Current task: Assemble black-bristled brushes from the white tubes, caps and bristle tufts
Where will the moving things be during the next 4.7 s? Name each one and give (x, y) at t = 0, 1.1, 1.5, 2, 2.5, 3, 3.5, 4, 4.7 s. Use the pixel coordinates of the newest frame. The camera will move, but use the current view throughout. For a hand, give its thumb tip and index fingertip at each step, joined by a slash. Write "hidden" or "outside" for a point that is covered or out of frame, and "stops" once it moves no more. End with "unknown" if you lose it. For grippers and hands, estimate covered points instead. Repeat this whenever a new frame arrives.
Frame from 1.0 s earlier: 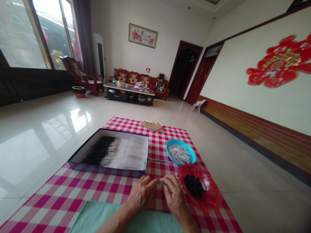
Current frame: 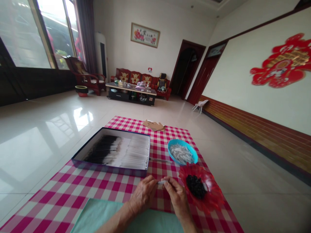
purple box of tubes and black refills: (116, 151) (116, 151) (116, 151) (116, 151) (116, 151) (116, 151) (116, 151) (116, 151) (130, 152)
clear pen tube with black end: (156, 183) (131, 187) (99, 186) (98, 177) stops
clear pen tube with black end: (161, 161) (161, 161) (161, 161) (158, 160) (148, 166) (113, 184) (111, 180) (121, 172) (121, 172)
small translucent cap: (162, 183) (130, 183) (118, 183) (119, 175) hidden hidden hidden hidden hidden
left hand: (156, 184)/(156, 192) (137, 188)/(138, 192) (110, 180)/(115, 179) (107, 183)/(114, 180) (115, 188)/(123, 178) (102, 181)/(107, 179) (104, 178)/(107, 180) (111, 176)/(115, 167) (129, 166)/(130, 167)
right hand: (165, 182)/(164, 179) (168, 180)/(165, 174) (165, 181)/(162, 176) (164, 163)/(159, 159) (153, 172)/(152, 167) (128, 191)/(125, 182) (127, 192)/(120, 193) (127, 193)/(120, 194) (128, 193)/(120, 191)

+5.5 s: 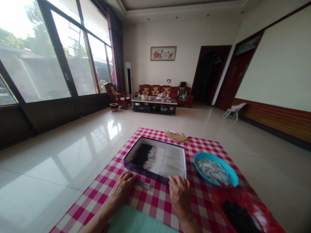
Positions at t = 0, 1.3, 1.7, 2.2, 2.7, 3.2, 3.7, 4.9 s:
purple box of tubes and black refills: (157, 161) (164, 160) (164, 160) (164, 160) (164, 160) (164, 160) (164, 160) (168, 152)
clear pen tube: hidden hidden hidden (169, 166) (168, 191) (155, 190) (155, 178) hidden
left hand: (134, 181)/(139, 178) (152, 160)/(152, 161) (170, 161)/(172, 158) (169, 166)/(171, 166) (166, 188)/(167, 189) (152, 171)/(158, 176) (153, 175)/(158, 176) (156, 153)/(157, 156)
right hand: (173, 181)/(167, 178) (170, 198)/(164, 196) (171, 197)/(165, 196) (177, 195)/(177, 183) (171, 196)/(168, 188) (160, 162)/(155, 163) (152, 165)/(152, 160) (179, 168)/(176, 169)

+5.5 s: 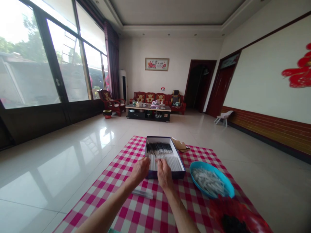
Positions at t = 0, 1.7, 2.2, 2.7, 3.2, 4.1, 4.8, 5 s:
purple box of tubes and black refills: (163, 156) (159, 160) (155, 166) (153, 172) stops
thin black refill: (153, 151) (149, 168) (158, 174) (179, 169) (181, 181) (179, 195) hidden hidden
left hand: (149, 162)/(150, 165) (137, 172)/(135, 176) (126, 175)/(124, 178) (167, 184)/(171, 186) (170, 194)/(172, 191) (173, 200)/(176, 195) (169, 198)/(172, 191) (169, 198)/(172, 190)
right hand: (160, 160)/(156, 160) (160, 171)/(157, 172) (168, 179)/(166, 182) (187, 179)/(185, 176) (202, 186)/(199, 185) (187, 191)/(181, 192) (174, 191)/(171, 194) (179, 195)/(173, 191)

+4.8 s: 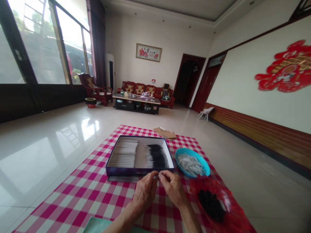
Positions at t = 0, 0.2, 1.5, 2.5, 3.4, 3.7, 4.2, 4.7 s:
clear pen tube: (155, 177) (156, 176) (161, 181) stops
left hand: (155, 180)/(158, 173) (155, 180)/(158, 173) (161, 187)/(165, 186) (159, 185)/(164, 183) (159, 185)/(162, 188) (160, 186)/(160, 191) stops
right hand: (160, 174)/(157, 176) (165, 176)/(159, 173) (176, 179)/(173, 176) (165, 182)/(163, 180) (165, 182)/(161, 181) (165, 181)/(164, 185) (165, 178)/(163, 186) (164, 178)/(165, 190)

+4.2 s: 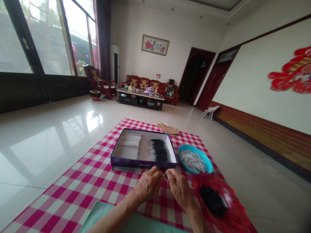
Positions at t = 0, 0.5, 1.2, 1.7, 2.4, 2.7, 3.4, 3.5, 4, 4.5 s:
clear pen tube: (164, 175) (163, 175) (163, 175) (163, 175) (163, 176) (163, 177) (158, 168) (160, 167) (151, 164) (165, 173)
left hand: (161, 178)/(162, 183) (162, 179)/(162, 184) (162, 180)/(163, 184) (162, 179)/(161, 184) (161, 180)/(161, 184) (162, 181)/(161, 183) (163, 182)/(163, 186) (162, 179)/(164, 180) (155, 167)/(156, 159) (160, 178)/(167, 169)
right hand: (168, 172)/(166, 179) (167, 171)/(167, 182) (168, 173)/(168, 185) (167, 174)/(165, 180) (167, 174)/(166, 182) (167, 175)/(166, 183) (174, 170)/(170, 182) (176, 169)/(171, 181) (164, 182)/(163, 191) (192, 163)/(190, 163)

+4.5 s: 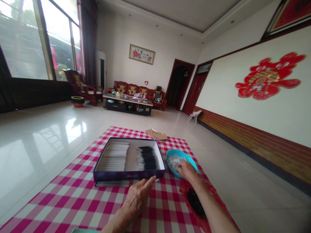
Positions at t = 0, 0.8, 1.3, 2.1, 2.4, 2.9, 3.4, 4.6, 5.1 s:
clear pen tube: (154, 181) (154, 182) (155, 182) (152, 188) (150, 190) (150, 191) (151, 191) (153, 188) (125, 193)
small translucent cap: hidden (180, 162) (174, 169) (160, 186) (158, 187) (156, 190) (156, 190) (160, 187) (140, 192)
left hand: (148, 188)/(155, 177) (150, 189)/(156, 180) (149, 189)/(156, 180) (151, 193)/(158, 185) (151, 192)/(153, 196) (151, 192)/(150, 199) (152, 193)/(151, 200) (154, 193)/(153, 196) (132, 196)/(131, 200)
right hand: (179, 168)/(178, 168) (181, 165)/(178, 160) (174, 168)/(174, 164) (164, 186)/(163, 182) (160, 187)/(160, 182) (160, 188)/(159, 185) (160, 188)/(159, 185) unknown

